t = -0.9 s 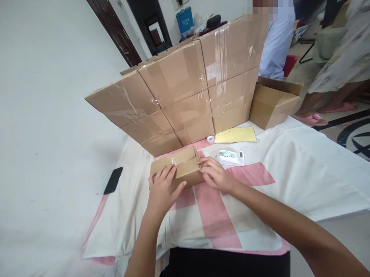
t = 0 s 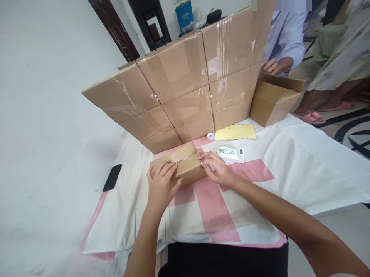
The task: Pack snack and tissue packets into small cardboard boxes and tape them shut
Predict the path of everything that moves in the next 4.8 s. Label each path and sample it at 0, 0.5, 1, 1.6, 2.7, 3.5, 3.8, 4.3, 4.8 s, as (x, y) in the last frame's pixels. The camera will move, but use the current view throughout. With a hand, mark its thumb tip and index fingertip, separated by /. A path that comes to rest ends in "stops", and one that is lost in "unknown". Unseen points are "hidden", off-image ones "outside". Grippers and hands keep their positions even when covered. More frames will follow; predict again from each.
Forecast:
small cardboard box with purple packet inside: (180, 164) (178, 165) (173, 166) stops
small blue and white sticker: (202, 163) (204, 161) (199, 177) (198, 176) (195, 177) (194, 175) (197, 172) (245, 133) (246, 135)
small piece of clear tape: hidden hidden hidden hidden hidden hidden (188, 172) (176, 181) (169, 189)
left hand: (179, 177)/(178, 166) (176, 177)/(173, 165) (196, 177)/(197, 177) (196, 178)/(198, 177) (194, 178)/(196, 178) (192, 174)/(193, 176) (186, 172)/(187, 175) (173, 181)/(173, 183) (167, 189)/(169, 192)
right hand: (206, 165)/(202, 167) (205, 162)/(206, 161) (202, 175)/(202, 173) (202, 174)/(203, 170) (199, 176)/(199, 176) (200, 174)/(201, 179) (202, 174)/(202, 178) (246, 133)/(247, 137) (252, 137)/(255, 139)

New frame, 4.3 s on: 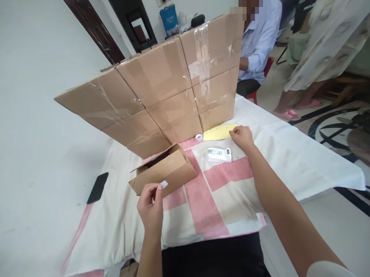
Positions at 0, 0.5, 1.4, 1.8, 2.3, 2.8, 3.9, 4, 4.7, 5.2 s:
small piece of clear tape: (164, 185) (157, 194) (155, 201) (154, 168) hidden hidden hidden hidden hidden hidden
left hand: (160, 186)/(161, 188) (155, 195)/(157, 197) (153, 200)/(153, 202) (154, 169)/(150, 162) (157, 175)/(166, 167) stops
right hand: (231, 132)/(233, 136) (237, 135)/(240, 137) (176, 190)/(171, 180) (174, 169)/(168, 159) (175, 177)/(170, 165) (172, 160)/(170, 158) (174, 159)/(171, 163) (175, 159)/(172, 164) (174, 158)/(173, 162) (173, 158)/(173, 159)

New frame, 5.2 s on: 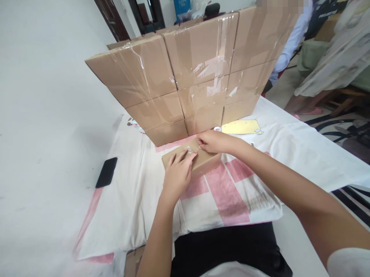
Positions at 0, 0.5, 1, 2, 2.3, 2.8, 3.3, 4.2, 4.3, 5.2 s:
small cardboard box with purple packet inside: (193, 158) (194, 157) (196, 166) (197, 174) stops
left hand: (188, 163)/(197, 154) (189, 163)/(198, 156) (178, 166)/(184, 161) (206, 181)/(213, 183) (204, 182)/(210, 187) (200, 190)/(203, 197) (202, 188)/(193, 185) (194, 174)/(188, 159) (194, 175)/(189, 159) (189, 176)/(197, 170)
right hand: (202, 147)/(202, 148) (200, 150)/(202, 138) (212, 152)/(211, 137) (219, 180)/(226, 188) (219, 175)/(225, 184) (220, 171)/(218, 162) (214, 185)/(211, 187) (207, 174)/(209, 176) (207, 172)/(209, 174) unknown

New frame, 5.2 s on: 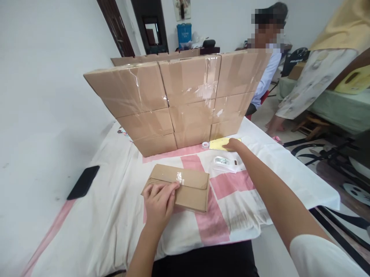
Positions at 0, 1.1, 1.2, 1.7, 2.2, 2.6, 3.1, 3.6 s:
small cardboard box with purple packet inside: (177, 187) (179, 194) (181, 196) (182, 197) (187, 197) stops
left hand: (171, 191)/(178, 185) (172, 196)/(174, 190) (172, 194)/(172, 184) (173, 191)/(179, 175) (178, 188)/(186, 185) (173, 200)/(179, 202) (181, 178)/(189, 180) (186, 180)/(195, 171)

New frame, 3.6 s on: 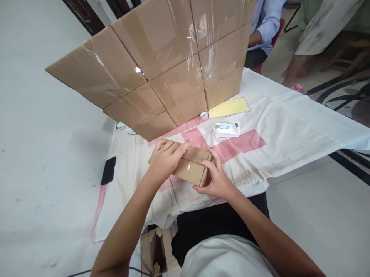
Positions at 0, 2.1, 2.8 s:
left hand: (181, 151)/(187, 140) (155, 191)/(160, 193) (112, 174)/(122, 179)
right hand: (193, 186)/(198, 163) (215, 115)/(214, 115) (174, 159)/(174, 160)

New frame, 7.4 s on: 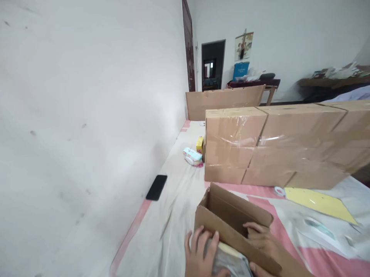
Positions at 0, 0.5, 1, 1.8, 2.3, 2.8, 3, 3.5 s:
small cardboard box with rounded flaps: (236, 227) (275, 244) (284, 263) (277, 265) (259, 241) (252, 237) stops
white snack packet with brown pattern: (231, 262) (209, 244) (242, 226) (231, 222) (231, 222) hidden hidden hidden
left hand: (232, 270)/(218, 235) (209, 258)/(212, 270) (263, 239)/(253, 237) (236, 233)/(229, 216) (230, 228)/(208, 195) (244, 254)/(243, 226) (243, 255)/(241, 225) (248, 253)/(239, 223)
right hand: (251, 264)/(244, 256) outside outside outside/(335, 275) (294, 255)/(298, 214) (352, 233)/(332, 230) (344, 230)/(343, 237) (328, 232)/(347, 242)

